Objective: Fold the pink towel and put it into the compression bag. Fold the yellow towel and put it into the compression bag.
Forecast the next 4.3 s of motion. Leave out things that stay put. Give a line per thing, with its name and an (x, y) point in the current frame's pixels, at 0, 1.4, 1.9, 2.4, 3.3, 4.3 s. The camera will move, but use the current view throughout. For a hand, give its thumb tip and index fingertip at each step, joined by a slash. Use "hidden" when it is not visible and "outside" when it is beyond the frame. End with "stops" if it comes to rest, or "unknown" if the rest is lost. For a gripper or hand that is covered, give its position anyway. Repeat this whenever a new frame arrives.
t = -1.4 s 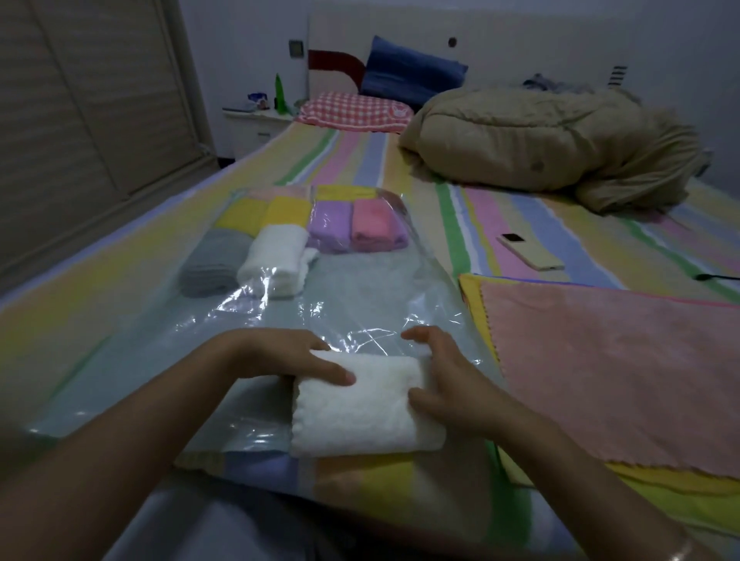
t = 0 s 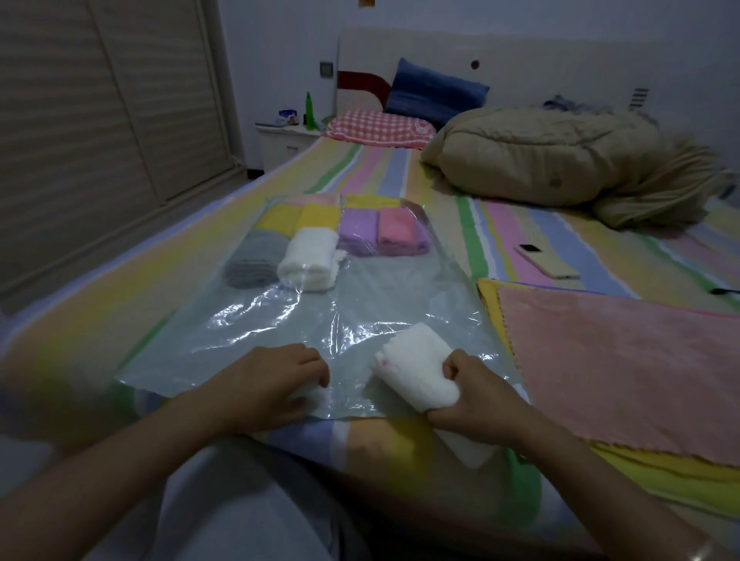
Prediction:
white towel: (425, 379) hidden hidden (361, 260) stops
pale pink towel: (642, 372) (642, 372) (642, 372) (642, 372) (635, 378) (593, 400)
clear plastic compression bag: (330, 303) (330, 307) (333, 309) (318, 315) stops
left hand: (306, 404)/(322, 387) (338, 331)/(361, 292) (336, 323)/(363, 295) (440, 316)/(452, 302) (725, 421)/(687, 391) (637, 369)/(617, 353)

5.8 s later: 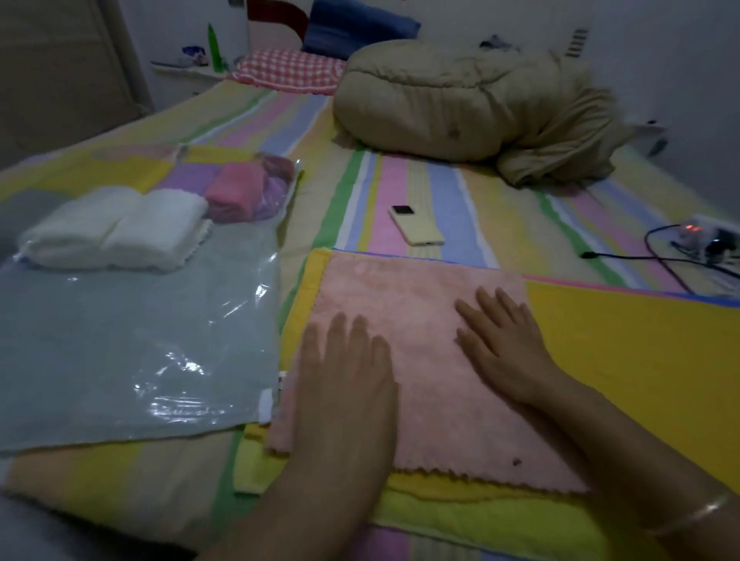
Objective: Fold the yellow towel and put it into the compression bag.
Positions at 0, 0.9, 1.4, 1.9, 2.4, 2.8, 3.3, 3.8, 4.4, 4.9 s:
pale pink towel: (425, 361) (435, 352) (368, 357) (365, 353) (362, 353) (355, 352) (361, 347) (379, 376) (386, 371) (386, 316)
left hand: (383, 375)/(374, 343) (468, 368)/(485, 372) (347, 329)/(332, 343) (332, 353)/(337, 326) (309, 361)/(312, 325) (326, 365)/(343, 354) (320, 435)/(346, 368) (345, 360)/(322, 351) (345, 441)/(377, 376) (364, 282)/(352, 296)
right hand: (464, 328)/(459, 299) (492, 282)/(477, 261) (349, 268)/(350, 247) (375, 247)/(358, 226) (343, 241)/(335, 231) (400, 338)/(374, 302) (420, 391)/(386, 356) (428, 378)/(420, 391) (424, 392)/(440, 332) (415, 290)/(434, 295)

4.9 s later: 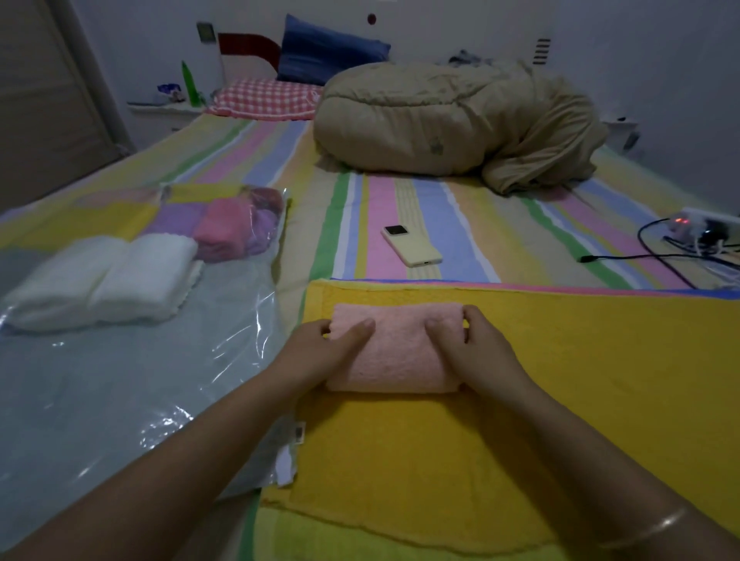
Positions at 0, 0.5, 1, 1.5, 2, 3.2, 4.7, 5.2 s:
pale pink towel: (397, 348) (390, 405) (357, 428) (229, 388) (119, 416) (107, 462) (225, 304) (224, 284)
clear plastic compression bag: (133, 347) (133, 347) (133, 347) (133, 347) (133, 347) (133, 347) outside outside
left hand: (370, 316)/(357, 329) (379, 367)/(357, 334) (366, 420)/(365, 396) (103, 285)/(244, 356) (69, 439)/(153, 423) outside outside/(28, 410) outside
right hand: (424, 318)/(443, 321) (432, 377)/(433, 390) (392, 437)/(390, 421) (235, 504)/(255, 422) (34, 548)/(143, 438) outside/(109, 500) (184, 340)/(201, 318) unknown

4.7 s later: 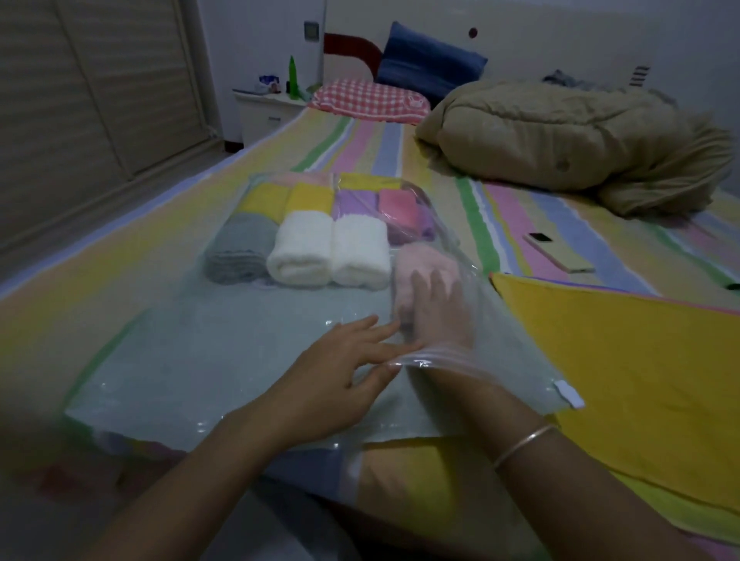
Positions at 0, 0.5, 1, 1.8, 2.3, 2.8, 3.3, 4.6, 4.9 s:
pale pink towel: (425, 283) (422, 267) (418, 251) stops
golden yellow textured towel: (647, 382) (647, 382) (647, 382) (647, 382) (621, 374) (653, 372) (600, 399) (618, 392) (667, 386)
left hand: (402, 361)/(433, 339) (399, 340)/(421, 303) (402, 362)/(431, 328) outside outside (684, 371)/(686, 375) (696, 407)/(683, 379) (555, 399)/(557, 378) (631, 412)/(624, 382)

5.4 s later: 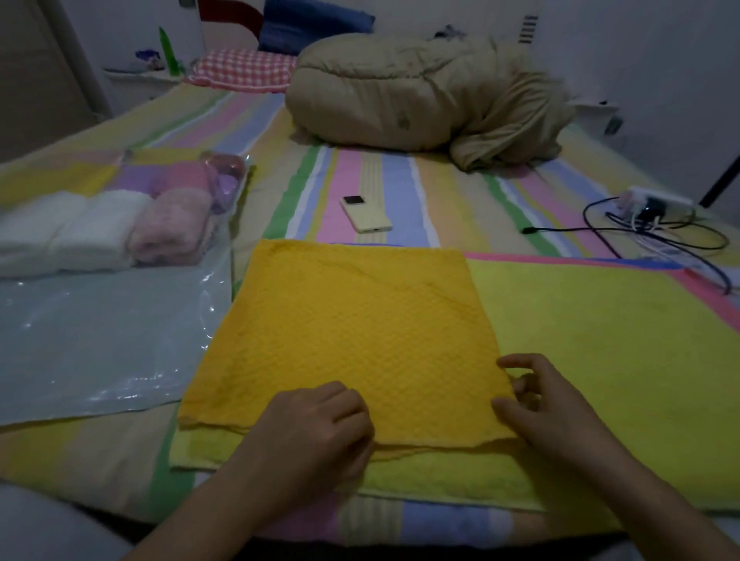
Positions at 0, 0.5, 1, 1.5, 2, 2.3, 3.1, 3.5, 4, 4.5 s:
golden yellow textured towel: (353, 335) (353, 335) (355, 335) (311, 337) (282, 343) (263, 334) (299, 337) (331, 388) (333, 384) (331, 381)
left hand: (370, 434)/(359, 442) (515, 438)/(474, 396) (525, 481)/(483, 430) (305, 391)/(298, 380) (198, 400)/(175, 377) (247, 404)/(255, 363) (248, 397)/(267, 366) (283, 404)/(278, 408) (286, 413)/(257, 351) (291, 484)/(310, 411)
right hand: (491, 402)/(496, 367) (472, 300)/(461, 284) (467, 261)/(448, 254) (374, 212)/(365, 215) (275, 242)/(269, 225) (357, 325)/(324, 292) (407, 352)/(392, 363) (399, 387)/(393, 393) (392, 403)/(401, 364) (408, 452)/(377, 392)

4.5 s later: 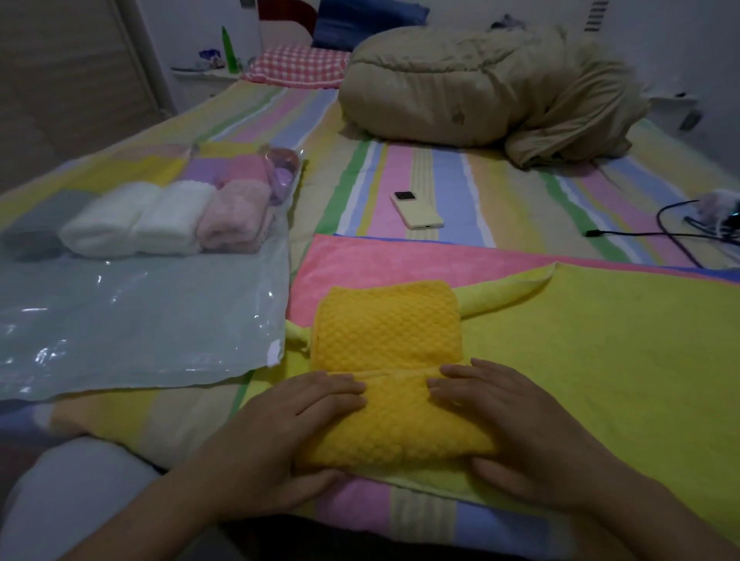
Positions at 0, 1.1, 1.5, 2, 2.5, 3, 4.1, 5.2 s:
golden yellow textured towel: (391, 376) (379, 310) (195, 334) outside (15, 390) (29, 315) (21, 288) (21, 288)
lemon yellow towel: (572, 376) (572, 376) (572, 376) (572, 376) (572, 376) (572, 376) (572, 376) (458, 376)
clear plastic compression bag: (148, 275) (148, 275) (148, 275) (170, 269) (159, 270) (157, 268) (150, 279) (150, 279)
left hand: (346, 472)/(366, 403) (404, 321)/(420, 289) (190, 309)/(225, 294) outside outside/(35, 322) (46, 284)/(66, 260) (79, 333)/(74, 312) (334, 289)/(298, 324)
right hand: (463, 455)/(433, 390) (404, 297)/(438, 238) (246, 275)/(267, 198) (132, 377)/(137, 343) (96, 257)/(116, 261) (91, 269)/(96, 260) outside/(15, 320) (353, 296)/(367, 293)

